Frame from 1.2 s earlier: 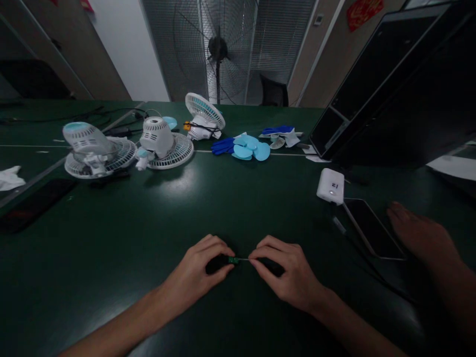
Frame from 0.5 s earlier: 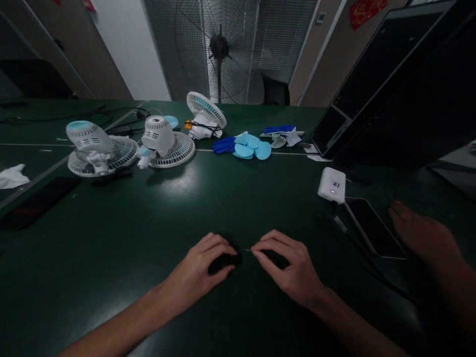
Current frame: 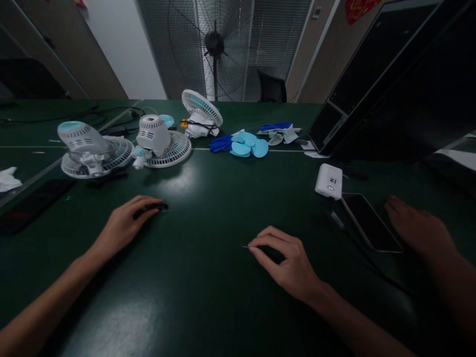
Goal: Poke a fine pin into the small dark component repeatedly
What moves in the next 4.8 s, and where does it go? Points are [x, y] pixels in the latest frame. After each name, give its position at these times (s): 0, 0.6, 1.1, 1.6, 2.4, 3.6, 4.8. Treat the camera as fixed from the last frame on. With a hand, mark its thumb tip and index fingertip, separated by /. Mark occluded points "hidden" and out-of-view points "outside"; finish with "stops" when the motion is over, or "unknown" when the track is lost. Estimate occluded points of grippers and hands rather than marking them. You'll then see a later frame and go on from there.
fine metal pin: [245, 247] [245, 246] [244, 246] [244, 246] [242, 247] [242, 248] [238, 255]
small black plastic housing: [161, 206] [121, 197] [121, 197] [121, 197] [121, 197] [121, 194] [224, 252]
left hand: [159, 211]/[164, 204] [115, 204]/[113, 196] [105, 201]/[103, 193] [106, 200]/[108, 188] [128, 193]/[125, 188] [126, 192]/[119, 188] [224, 257]/[230, 245]
right hand: [254, 249]/[248, 248] [254, 249]/[248, 249] [253, 248]/[248, 249] [254, 249]/[248, 249] [251, 249]/[246, 250] [251, 250]/[246, 251] [249, 256]/[243, 257]

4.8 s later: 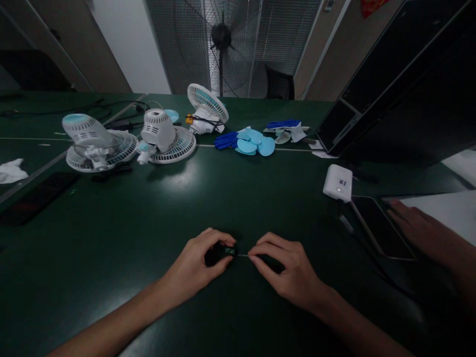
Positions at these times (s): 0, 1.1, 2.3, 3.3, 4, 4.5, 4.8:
small black plastic housing: [229, 252] [214, 246] [150, 199] stops
tiny green circuit board: [230, 251] hidden hidden hidden [146, 193] [149, 195] [150, 195]
left hand: [229, 258]/[236, 246] [204, 248]/[218, 233] [153, 222]/[154, 217] [144, 211]/[144, 206] [148, 197]/[144, 191] stops

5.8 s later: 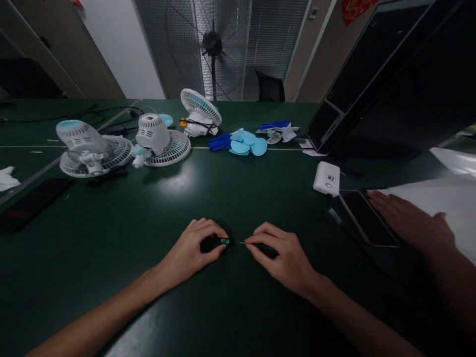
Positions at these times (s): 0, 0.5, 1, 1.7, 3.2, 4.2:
fine metal pin: [242, 242] [236, 245] [235, 240] [236, 246] [244, 231] [243, 233]
small black plastic housing: [222, 241] [223, 243] [229, 246] [222, 244] [129, 202] [122, 202]
left hand: [225, 246]/[228, 240] [226, 249]/[229, 243] [227, 251]/[230, 244] [222, 249]/[230, 243] [135, 204]/[139, 197] [116, 193]/[110, 187]
right hand: [251, 247]/[244, 245] [247, 248]/[241, 249] [246, 243]/[239, 241] [245, 248]/[239, 248] [251, 234]/[247, 235] [250, 236]/[246, 236]

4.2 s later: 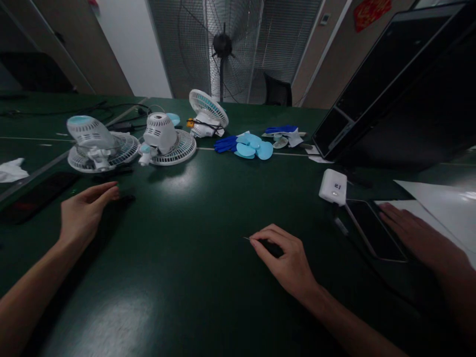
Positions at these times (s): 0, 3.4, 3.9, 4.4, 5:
fine metal pin: [247, 238] hidden [252, 222] [241, 251] [241, 244]
small black plastic housing: [126, 199] [123, 198] [175, 214] [230, 252] [232, 255]
left hand: [121, 190]/[115, 183] [126, 199]/[117, 196] [170, 220]/[170, 213] [228, 257]/[235, 245] [231, 260]/[235, 253]

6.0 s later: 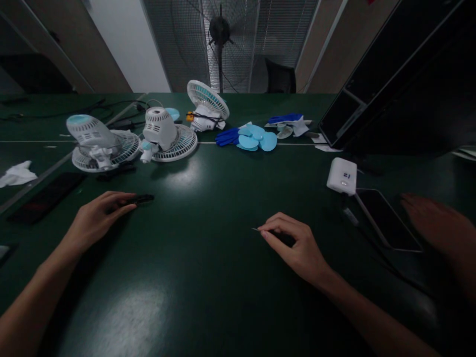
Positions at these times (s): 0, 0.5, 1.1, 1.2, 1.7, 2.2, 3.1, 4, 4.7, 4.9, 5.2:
fine metal pin: [255, 229] [254, 229] [254, 230] [254, 230] [254, 231] [252, 233] [244, 244] [252, 237] stops
small black plastic housing: [145, 198] [145, 198] [145, 197] [146, 197] [144, 199] [194, 215] [236, 244] [147, 198] [142, 198] stops
tiny green circuit board: hidden [134, 192] [145, 194] [146, 194] [145, 196] [195, 213] [238, 242] hidden hidden hidden hidden
left hand: [139, 206]/[137, 197] [137, 198]/[132, 192] [146, 198]/[143, 194] [146, 198]/[142, 194] [145, 204]/[145, 196] [192, 223]/[194, 219] [237, 250]/[242, 245] [150, 203]/[150, 197] [126, 210]/[125, 205] [127, 201]/[125, 194] [136, 200]/[133, 194]
right hand: [264, 233]/[259, 233] [264, 234]/[258, 234] [263, 233]/[258, 234] [263, 234]/[258, 234] [264, 235]/[258, 235] [262, 237]/[257, 238] [254, 248]/[248, 248] [261, 240]/[256, 240] stops

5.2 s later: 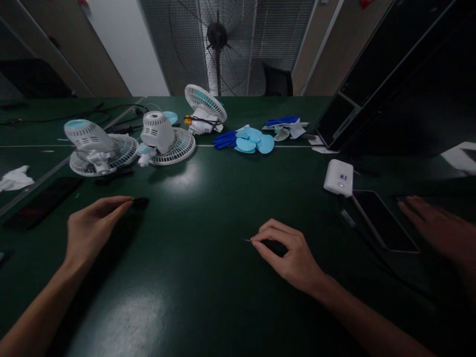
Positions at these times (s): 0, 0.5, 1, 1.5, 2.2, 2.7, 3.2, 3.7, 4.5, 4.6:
fine metal pin: [248, 240] [247, 240] [247, 241] [247, 241] [244, 244] [238, 250] [237, 250] [237, 251] [254, 231] [254, 231]
small black plastic housing: [140, 202] [140, 202] [143, 201] [141, 200] [232, 244] [232, 248] [231, 249] [231, 250] [144, 192] [144, 192]
tiny green circuit board: hidden hidden [143, 196] [141, 197] [233, 244] [232, 246] [235, 265] [239, 287] stops
left hand: [133, 205]/[130, 198] [141, 202]/[137, 196] [142, 202]/[140, 196] [140, 207]/[142, 198] [230, 251]/[236, 232] [234, 253]/[239, 247] [234, 255]/[239, 249] [233, 255]/[239, 249] [193, 230]/[196, 216] [228, 287]/[235, 265]
right hand: [257, 243]/[252, 244] [256, 244]/[251, 245] [256, 244]/[251, 245] [256, 245]/[251, 246] [256, 248]/[250, 249] [248, 256]/[242, 256] [246, 254]/[239, 254] [249, 254]/[241, 254] [262, 235]/[258, 237] [262, 235]/[258, 237]

